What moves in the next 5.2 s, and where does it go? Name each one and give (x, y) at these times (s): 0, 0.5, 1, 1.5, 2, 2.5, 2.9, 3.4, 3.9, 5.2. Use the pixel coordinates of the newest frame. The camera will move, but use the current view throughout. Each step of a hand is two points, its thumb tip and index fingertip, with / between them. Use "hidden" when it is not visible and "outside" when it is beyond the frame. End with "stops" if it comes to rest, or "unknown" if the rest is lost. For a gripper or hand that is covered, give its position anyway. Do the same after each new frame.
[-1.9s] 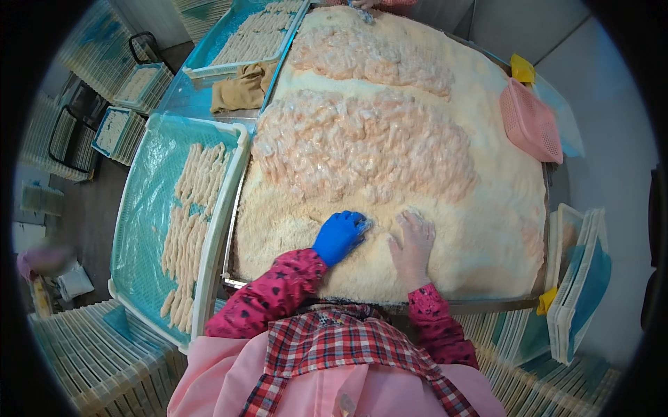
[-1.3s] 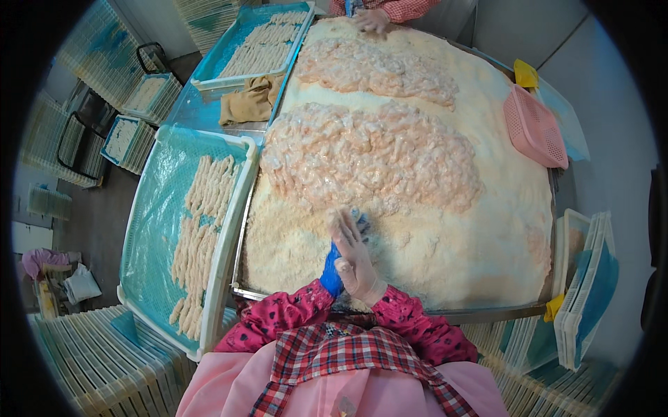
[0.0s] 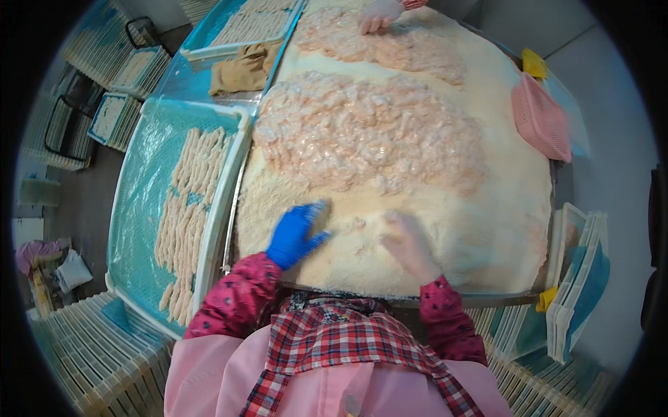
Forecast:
breaded chicken strip: hidden hidden hidden hidden (439, 189) (387, 213) (379, 219) hidden hidden (333, 235)
left hand: (324, 233)/(322, 203) (337, 221)/(340, 212) (342, 214)/(347, 202) (311, 215)/(321, 198) (311, 213)/(318, 199) (330, 241)/(331, 208) (359, 229)/(362, 208) (304, 201)/(300, 177) (335, 233)/(340, 213) (318, 218)/(336, 209)
right hand: (393, 230)/(396, 215) (416, 192)/(419, 182) (404, 186)/(410, 180) (415, 188)/(421, 181) (453, 182)/(451, 172) (399, 252)/(407, 214) (385, 231)/(400, 215) (391, 233)/(389, 222) (409, 241)/(409, 224) (380, 230)/(382, 214)

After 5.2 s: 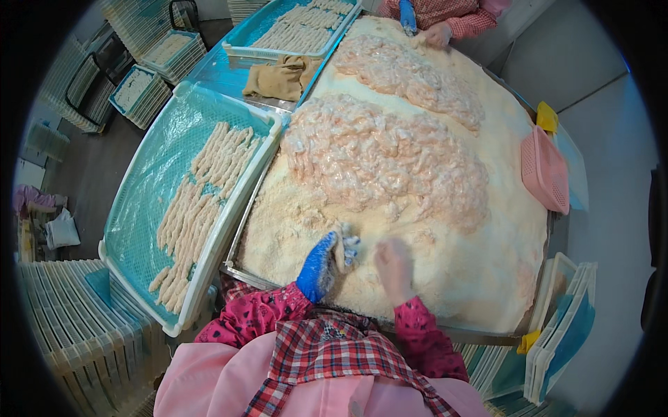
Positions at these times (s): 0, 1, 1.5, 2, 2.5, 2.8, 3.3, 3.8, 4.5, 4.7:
breaded chicken strip: (340, 250) (178, 197) (178, 193) stops
breaded chicken strip: hidden hidden hidden (349, 240) (339, 254) (347, 252) (304, 239) (282, 237) (325, 246) (348, 242)
left hand: (328, 232)/(346, 227) (166, 186)/(173, 180) (148, 226)/(149, 218) (344, 252)/(352, 236) (332, 240)/(351, 236) (340, 235)/(366, 225) (288, 228)/(307, 217) (272, 223)/(285, 207) (320, 223)/(338, 213) (339, 220)/(354, 209)
right hand: (382, 254)/(387, 239) (346, 230)/(340, 212) (391, 233)/(387, 218) (402, 258)/(402, 247) (388, 254)/(390, 239) (359, 266)/(364, 245) (307, 230)/(301, 210) (379, 248)/(373, 239) (387, 251)/(390, 238) (362, 263)/(364, 248)

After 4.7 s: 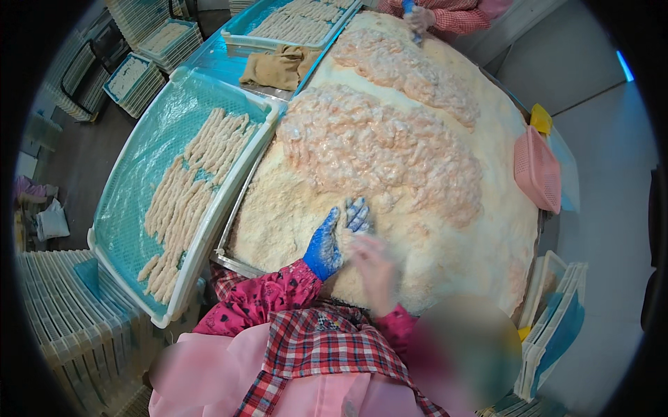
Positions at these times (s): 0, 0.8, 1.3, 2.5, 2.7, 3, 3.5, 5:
breaded chicken strip: (343, 231) (358, 240) (370, 247) (189, 129) (201, 126) stops
breaded chicken strip: hidden hidden hidden (449, 172) (392, 233) (356, 256) hidden (365, 255)
left hand: (334, 209)/(349, 200) (369, 251)/(376, 224) (362, 278)/(384, 223) (184, 107)/(194, 104) (234, 139)/(239, 129) (352, 265)/(363, 240) (303, 215)/(311, 199) (363, 225)/(379, 217)
right hand: (357, 254)/(359, 238) (394, 268)/(412, 223) (368, 278)/(387, 226) (427, 177)/(429, 171) (389, 242)/(394, 224) (365, 268)/(370, 253) (401, 248)/(404, 238) (366, 250)/(370, 219)

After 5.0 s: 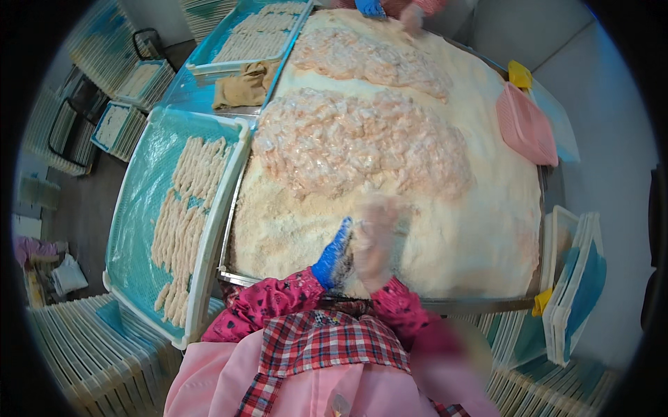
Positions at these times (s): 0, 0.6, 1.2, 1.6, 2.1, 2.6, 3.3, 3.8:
breaded chicken strip: (353, 246) (319, 239) (341, 216) (348, 237) (350, 238) (352, 239) (177, 250) (163, 289)
left hand: (345, 217)/(363, 207) (311, 218)/(328, 212) (325, 212)/(347, 193) (343, 290)/(352, 210) (352, 243)/(356, 217) (355, 260)/(363, 204) (158, 242)/(167, 225) (147, 282)/(159, 278)
right hand: (348, 241)/(347, 210) (392, 237)/(395, 223) (338, 251)/(340, 227) (342, 279)/(360, 212) (377, 267)/(402, 208) (349, 281)/(362, 219) (413, 153)/(408, 147) (426, 148)/(425, 140)

